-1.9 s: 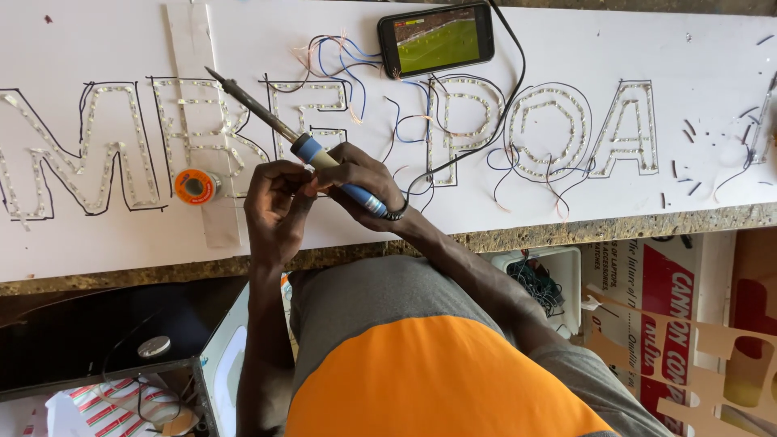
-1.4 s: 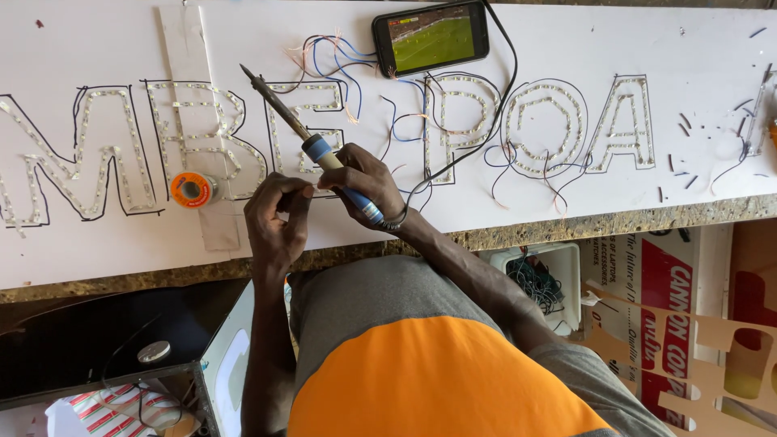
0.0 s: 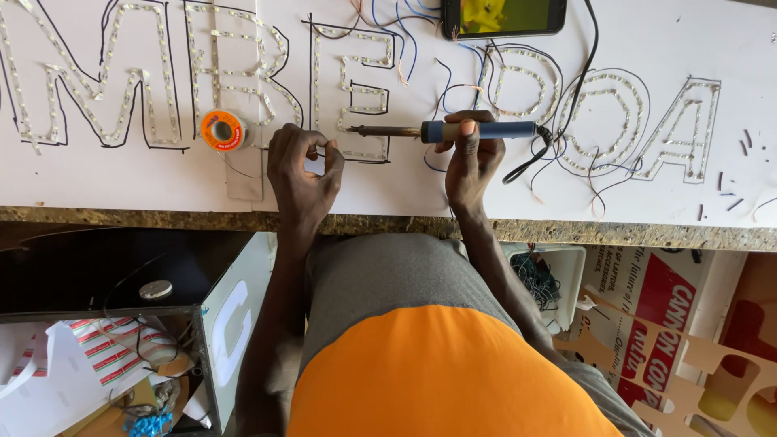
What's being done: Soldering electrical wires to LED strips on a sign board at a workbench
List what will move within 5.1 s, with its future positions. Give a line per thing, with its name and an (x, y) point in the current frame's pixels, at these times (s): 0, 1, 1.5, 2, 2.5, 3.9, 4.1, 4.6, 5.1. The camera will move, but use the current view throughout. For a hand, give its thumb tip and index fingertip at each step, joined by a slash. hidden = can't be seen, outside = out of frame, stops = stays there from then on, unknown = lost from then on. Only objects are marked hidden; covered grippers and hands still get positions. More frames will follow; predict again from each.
blue-handled soldering iron: (435, 131) (434, 133) (435, 133) (435, 133) (436, 133) (435, 131) (435, 131) (448, 123) (514, 106)
left hand: (329, 141)/(325, 148) (329, 144)/(325, 150) (329, 143)/(325, 149) (332, 141)/(327, 149) (332, 140)/(327, 148) (334, 136)/(330, 145) (335, 136)/(331, 145) (328, 133)/(327, 141) (321, 117)/(317, 95)
right hand: (470, 122)/(448, 118) (463, 127)/(444, 122) (466, 128)/(445, 120) (465, 128)/(446, 121) (466, 128)/(451, 123) (469, 127)/(449, 119) (468, 126)/(447, 119) (492, 117)/(461, 111) (565, 113)/(530, 94)

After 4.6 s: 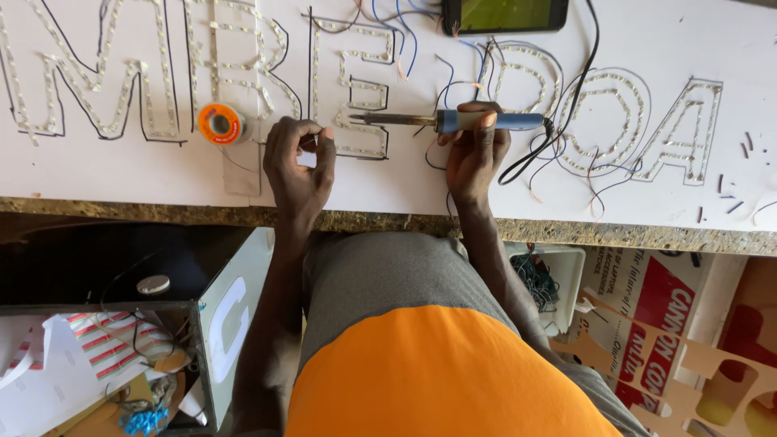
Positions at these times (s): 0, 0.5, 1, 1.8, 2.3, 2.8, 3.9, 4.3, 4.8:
blue-handled soldering iron: (447, 120) (513, 104) (534, 110) (511, 111) (510, 113) (506, 110) (448, 131) (433, 137) (432, 139)
short blue wire: hidden hidden hidden (366, 29) (308, 100) (315, 110) hidden hidden hidden
left hand: (326, 128)/(324, 136) (318, 111)/(315, 89) (395, 73)/(414, 68) (342, 54)/(335, 47) (284, 65)/(283, 61) (297, 79)/(292, 73) (328, 125)/(335, 127) (320, 123)/(332, 123) (313, 126)/(331, 127)
right hand: (491, 115)/(460, 109) (564, 112)/(529, 92) (570, 120)/(542, 103) (557, 118)/(525, 104) (556, 118)/(525, 104) (554, 116)/(522, 102) (490, 130)/(470, 122) (465, 140)/(448, 128) (463, 141)/(446, 128)

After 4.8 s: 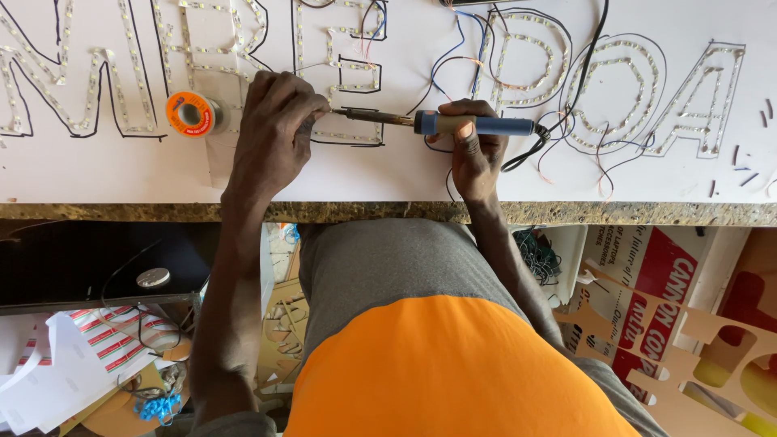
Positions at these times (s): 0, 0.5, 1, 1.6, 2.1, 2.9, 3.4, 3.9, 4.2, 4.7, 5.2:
blue-handled soldering iron: (430, 123) (430, 123) (430, 124) (429, 124) (431, 123) (443, 121) (502, 90) (527, 90) (549, 94) (561, 102) (557, 100)
left hand: (301, 113)/(320, 114) (304, 114)/(321, 112) (312, 111)/(320, 115) (318, 108)/(323, 112) (311, 113)/(324, 111) (307, 112)/(325, 111) (308, 107)/(326, 112) (330, 110)/(329, 102) (371, 85)/(390, 82) (339, 42)/(345, 42) outside
right hand: (463, 124)/(445, 110) (463, 123)/(445, 111) (463, 126)/(444, 114) (462, 124)/(445, 111) (465, 123)/(447, 111) (483, 120)/(462, 109) (552, 92)/(517, 81) (573, 99)/(544, 88) (591, 105)/(560, 93) (599, 112)/(569, 99) (599, 110)/(570, 99)

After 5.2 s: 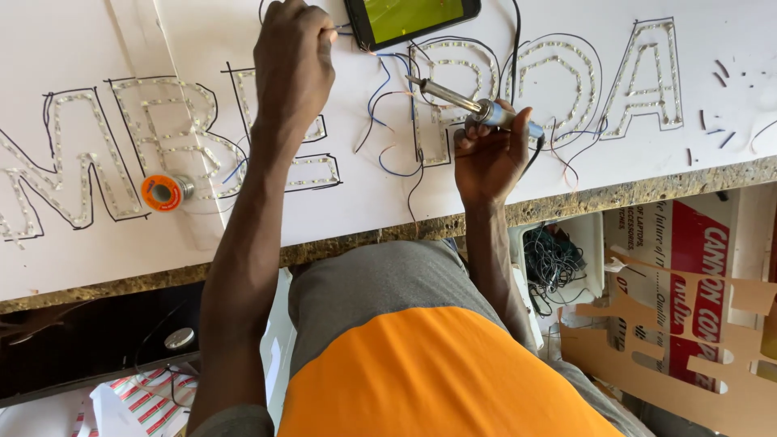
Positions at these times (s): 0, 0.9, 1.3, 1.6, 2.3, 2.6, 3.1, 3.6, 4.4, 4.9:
blue-handled soldering iron: (486, 112) (417, 133) (397, 141) (395, 143) (373, 153) (370, 153) (368, 154) (367, 154) (378, 148) (381, 145)
short black wire: (262, 10) (228, 151) (261, 178) (265, 177) (263, 179) (262, 180) (262, 180) (264, 178) stops
left hand: (322, 33)/(326, 40) (255, 139)/(248, 141) (267, 173)/(274, 170) (274, 166)/(276, 171) (276, 166)/(273, 174) (276, 166)/(271, 175) (275, 165)/(271, 175) (277, 167)/(271, 175) stops
right hand: (526, 113)/(496, 108) (464, 119)/(432, 119) (436, 127)/(409, 130) (431, 127)/(407, 130) (399, 143)/(385, 138) (395, 144)/(382, 140) (391, 147)/(381, 140) (392, 148)/(380, 139) (407, 144)/(393, 136) (414, 139)/(396, 133)

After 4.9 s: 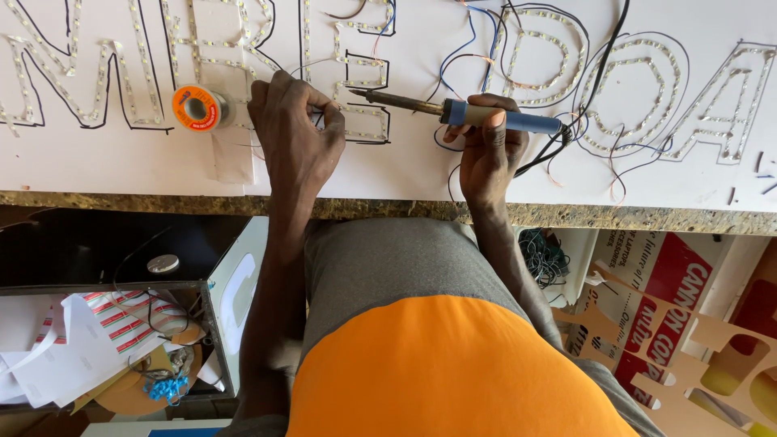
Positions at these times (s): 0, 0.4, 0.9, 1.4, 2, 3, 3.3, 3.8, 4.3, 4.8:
blue-handled soldering iron: (454, 113) (459, 110) (468, 104) (477, 102) (478, 100) (489, 101) (522, 102) (593, 136) (604, 179) (523, 128)
orange spool of solder wire: (198, 108) (198, 108) (198, 108) (198, 108) (198, 108) (140, 114) (149, 118) (206, 159) (377, 158) (300, 151)
short black wire: (316, 115) (317, 115) (319, 113) (316, 111) (291, 157) stops
left hand: (327, 115)/(324, 113) (327, 115)/(325, 115) (326, 117)/(325, 113) (326, 114)/(324, 113) (292, 82)/(289, 73) (143, 91)/(142, 95) (146, 106)/(152, 103) (156, 147)/(155, 141) (399, 114)/(390, 115) (288, 94)/(282, 103)
right hand: (496, 115)/(472, 103) (503, 113)/(477, 103) (514, 108)/(486, 96) (526, 105)/(495, 93) (529, 103)/(498, 94) (541, 105)/(509, 91) (576, 108)/(543, 93) (634, 153)/(602, 133) (640, 198)/(618, 177) (573, 143)/(548, 120)

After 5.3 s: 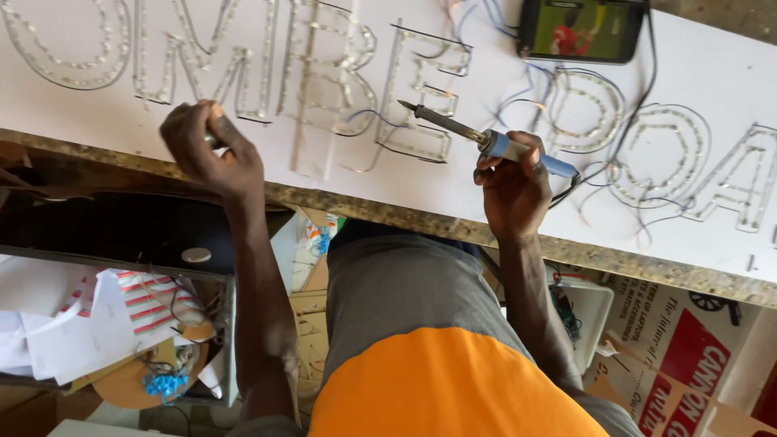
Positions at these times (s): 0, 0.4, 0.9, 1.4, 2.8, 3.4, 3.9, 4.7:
blue-handled soldering iron: (492, 143) (443, 123) (450, 102) (440, 90) (412, 89) (411, 102) (446, 96) (486, 92)
orange spool of solder wire: (216, 143) (207, 117) stops
short blue wire: (362, 112) (362, 112) (362, 112) (362, 112) (370, 126) (377, 131) (391, 131) (391, 135)
left hand: (210, 110)/(207, 102) (201, 97)/(195, 93) (277, 110)/(273, 113) (326, 128)/(323, 135) (351, 133)/(354, 110) (356, 126)/(352, 135) (369, 132)/(367, 135) (383, 125)/(386, 130)
right hand: (535, 153)/(514, 135) (476, 133)/(458, 120) (490, 107)/(468, 92) (481, 95)/(453, 85) (459, 104)/(427, 86) (456, 119)/(431, 98) (494, 114)/(466, 90) (540, 88)/(502, 82)

